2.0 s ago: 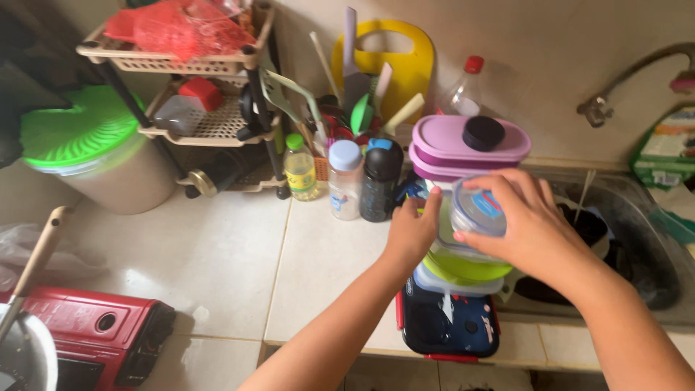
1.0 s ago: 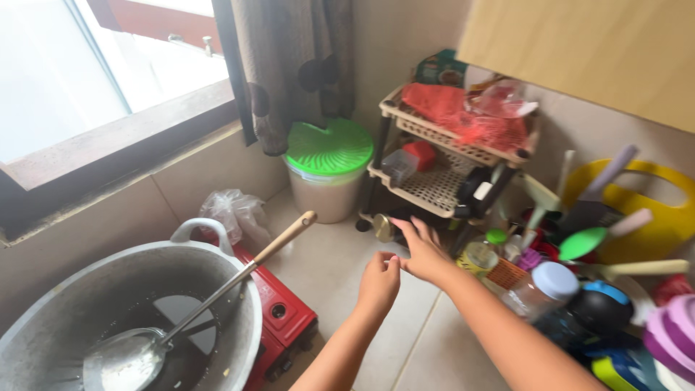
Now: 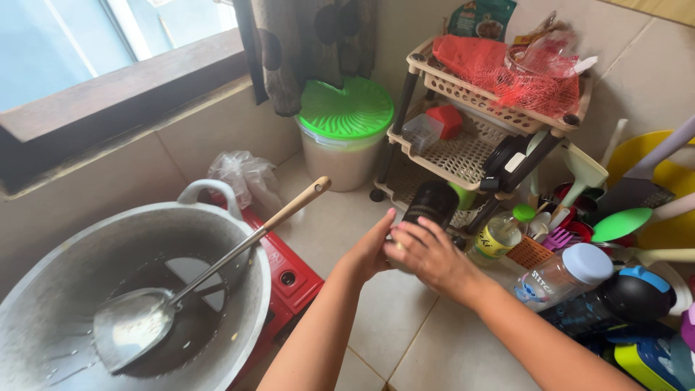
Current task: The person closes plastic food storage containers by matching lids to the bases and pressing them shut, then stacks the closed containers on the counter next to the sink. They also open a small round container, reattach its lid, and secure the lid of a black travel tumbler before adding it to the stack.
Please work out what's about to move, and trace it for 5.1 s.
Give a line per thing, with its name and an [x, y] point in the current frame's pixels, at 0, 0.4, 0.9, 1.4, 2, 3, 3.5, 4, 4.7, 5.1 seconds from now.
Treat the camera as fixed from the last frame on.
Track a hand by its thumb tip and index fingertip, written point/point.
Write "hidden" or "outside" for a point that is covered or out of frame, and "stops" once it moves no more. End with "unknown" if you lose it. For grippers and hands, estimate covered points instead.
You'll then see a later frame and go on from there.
black travel tumbler: [425, 219] [422, 265] [440, 257] [457, 255] [432, 259] [471, 304] [477, 320] [490, 343] [488, 351] [491, 338]
black tumbler lid with white latch and strap: [506, 159] [506, 159] hidden hidden [471, 145] [508, 284] [514, 288] [552, 311] [546, 324] [550, 311]
left hand: [390, 210]/[408, 228] [438, 256]/[417, 244] [468, 275]/[423, 222] [480, 278]/[440, 217] [457, 279]/[419, 226] [493, 342]/[464, 266] [505, 364]/[468, 283] outside/[494, 302] outside/[500, 302] outside/[506, 301]
right hand: [412, 261]/[387, 246] [433, 342]/[398, 347] [478, 169]/[471, 144] [481, 156]/[490, 109] [462, 171]/[479, 121] [535, 330]/[447, 247] [500, 302]/[509, 240] [543, 351]/[520, 262] [534, 355]/[512, 274] [539, 348]/[513, 267]

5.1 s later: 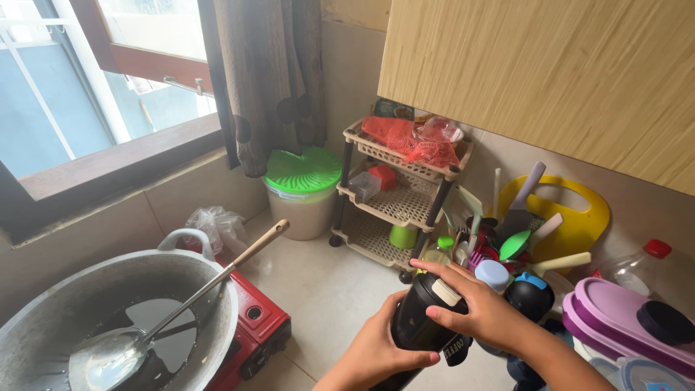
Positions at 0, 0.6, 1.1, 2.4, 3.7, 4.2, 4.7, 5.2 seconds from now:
black travel tumbler: [413, 329] [411, 353] [410, 340] outside [417, 344] [425, 343] [422, 342] [414, 336]
black tumbler lid with white latch and strap: [442, 293] [454, 300] [439, 303] [450, 338] [443, 312] [451, 307] [447, 302] [441, 301]
left hand: [436, 361]/[418, 295] [425, 357]/[427, 315] [434, 375]/[404, 296] outside/[437, 348] [447, 374]/[414, 300] [447, 379]/[418, 300] [443, 370]/[418, 298] [447, 365]/[414, 295]
right hand: [430, 316]/[415, 265] [450, 322]/[426, 273] [422, 317]/[413, 284] outside/[422, 342] [442, 346]/[419, 287] [442, 315]/[452, 283] [441, 321]/[446, 272] [432, 316]/[435, 278]

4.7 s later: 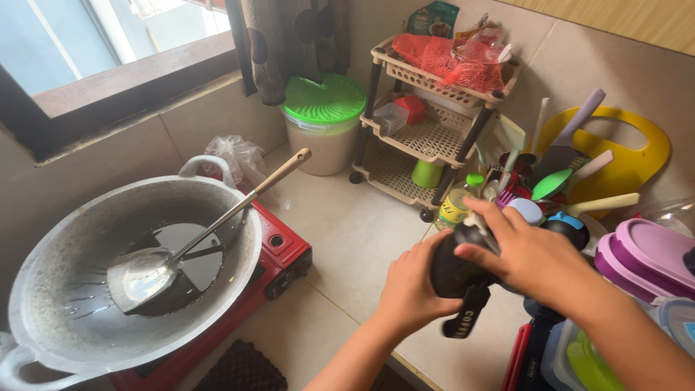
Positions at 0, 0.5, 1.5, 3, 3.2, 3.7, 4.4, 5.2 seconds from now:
black travel tumbler: [447, 274] [440, 267] [448, 296] [454, 287] [453, 286] [465, 284] [466, 283] [461, 276]
black tumbler lid with white latch and strap: [476, 237] [471, 235] [461, 270] [468, 257] [470, 257] [474, 256] [475, 260] [471, 254]
left hand: [467, 300]/[446, 231] [473, 296]/[443, 228] [472, 322]/[445, 252] [462, 309]/[456, 246] [448, 306]/[443, 250] [445, 270]/[435, 242] [490, 300]/[453, 235] [481, 283]/[457, 233]
right hand: [469, 255]/[477, 207] [461, 248]/[466, 212] [451, 269]/[449, 248] [486, 260]/[493, 250] [496, 258]/[502, 254] [522, 249]/[504, 250] [498, 238]/[484, 248] [453, 266]/[475, 234]

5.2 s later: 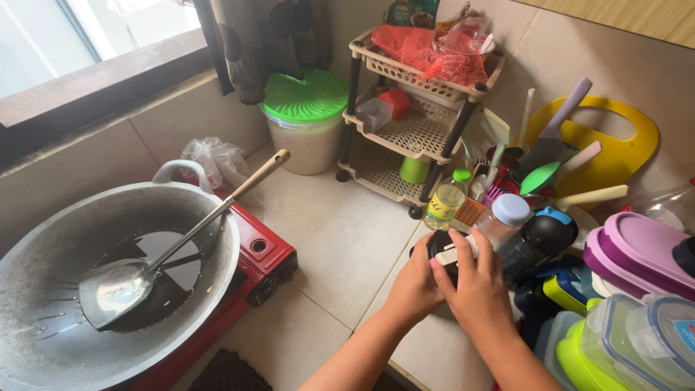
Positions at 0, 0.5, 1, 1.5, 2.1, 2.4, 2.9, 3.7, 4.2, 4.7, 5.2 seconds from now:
black travel tumbler: [443, 276] [444, 278] [447, 278] [447, 279] [445, 278] [437, 277] [451, 280] [448, 278] [436, 275] [494, 276] [498, 277]
black tumbler lid with white latch and strap: [453, 253] [454, 254] [456, 253] [457, 253] [454, 253] [453, 250] [454, 253] [454, 254] [450, 251] [516, 252] [518, 255]
left hand: [463, 281]/[438, 232] [469, 290]/[434, 232] [471, 296]/[434, 234] [470, 293]/[433, 233] [471, 293]/[436, 234] [463, 287]/[434, 233] [438, 248]/[435, 235] [436, 243]/[445, 239] [454, 305]/[428, 250] [503, 304]/[484, 249] [501, 308]/[483, 250]
right hand: [434, 266]/[455, 232] [473, 245]/[478, 219] [485, 236]/[473, 224] [469, 249]/[474, 231] [468, 248]/[465, 231] [445, 273]/[434, 251] [485, 239]/[468, 236] [491, 250]/[472, 242] [473, 280]/[469, 269] [534, 283]/[530, 275] [540, 282]/[532, 274]

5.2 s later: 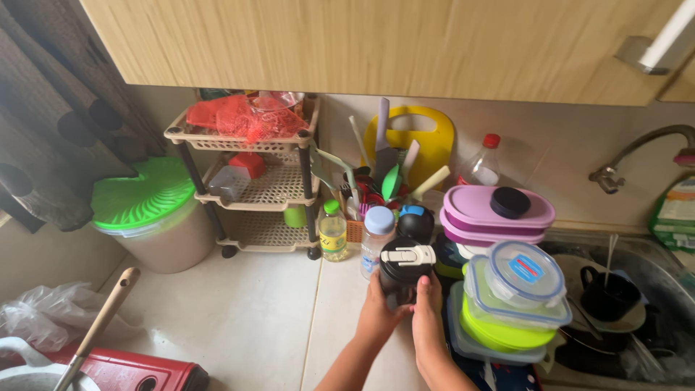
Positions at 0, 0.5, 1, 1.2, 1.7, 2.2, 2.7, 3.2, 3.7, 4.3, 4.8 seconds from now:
small round clear container with blue label: [522, 275] [522, 275] [522, 275] [522, 275] [522, 275] [522, 275] [522, 275] [488, 280] [529, 305] [394, 363] [381, 348]
square clear container with blue seal: [513, 299] [513, 299] [513, 299] [513, 299] [513, 299] [513, 299] [510, 298] [500, 311] [531, 349] outside [378, 372]
left hand: [415, 310]/[380, 266] [384, 295]/[369, 267] [494, 356]/[463, 319] [503, 343]/[462, 310] [485, 313]/[445, 289] [459, 298]/[450, 291] [481, 299]/[471, 308] [469, 318]/[447, 289] [477, 306]/[472, 282] [353, 333]/[340, 342] [350, 326]/[348, 333]
right hand: [427, 277]/[423, 269] [484, 334]/[459, 297] outside/[651, 292] [657, 317]/[620, 287] [608, 303]/[579, 285] [578, 291]/[545, 279] [562, 292]/[542, 267] [541, 305]/[526, 277] [544, 369]/[551, 295] outside/[412, 375] outside/[388, 354]

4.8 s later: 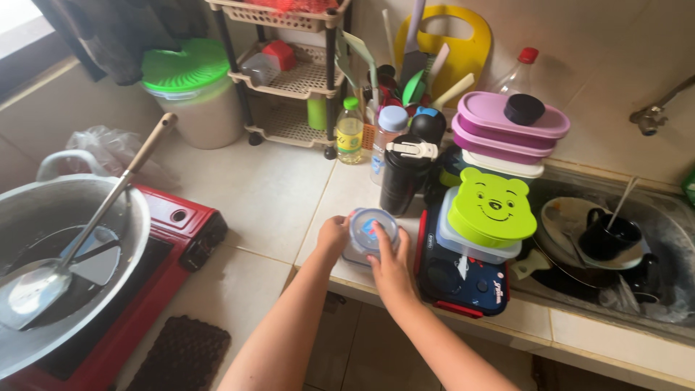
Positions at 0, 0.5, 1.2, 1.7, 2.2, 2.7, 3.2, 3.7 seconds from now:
green bear-face lunch box: [492, 206] [492, 206] [470, 211] [477, 266] [474, 273] [478, 252] [483, 211] [465, 260]
translucent pale blue container: [476, 239] [476, 239] [453, 245] [467, 309] [465, 317] [473, 296] [473, 256] [448, 289]
navy and red Spider-Man lunch box: [464, 274] [464, 274] [464, 274] [464, 215] [465, 218] [525, 275] [657, 246] [605, 262]
left hand: [350, 214]/[348, 223] [426, 178]/[416, 183] [449, 218]/[405, 206] [451, 265]/[449, 261] [448, 273]/[444, 269] [443, 253]/[451, 246] [450, 219]/[453, 214] [451, 265]/[413, 251]
right hand: [368, 258]/[375, 223] [532, 206]/[565, 187] [531, 230]/[504, 229] [491, 275]/[483, 269] [490, 286]/[489, 280] [537, 291]/[545, 294] outside [673, 316]/[642, 298]

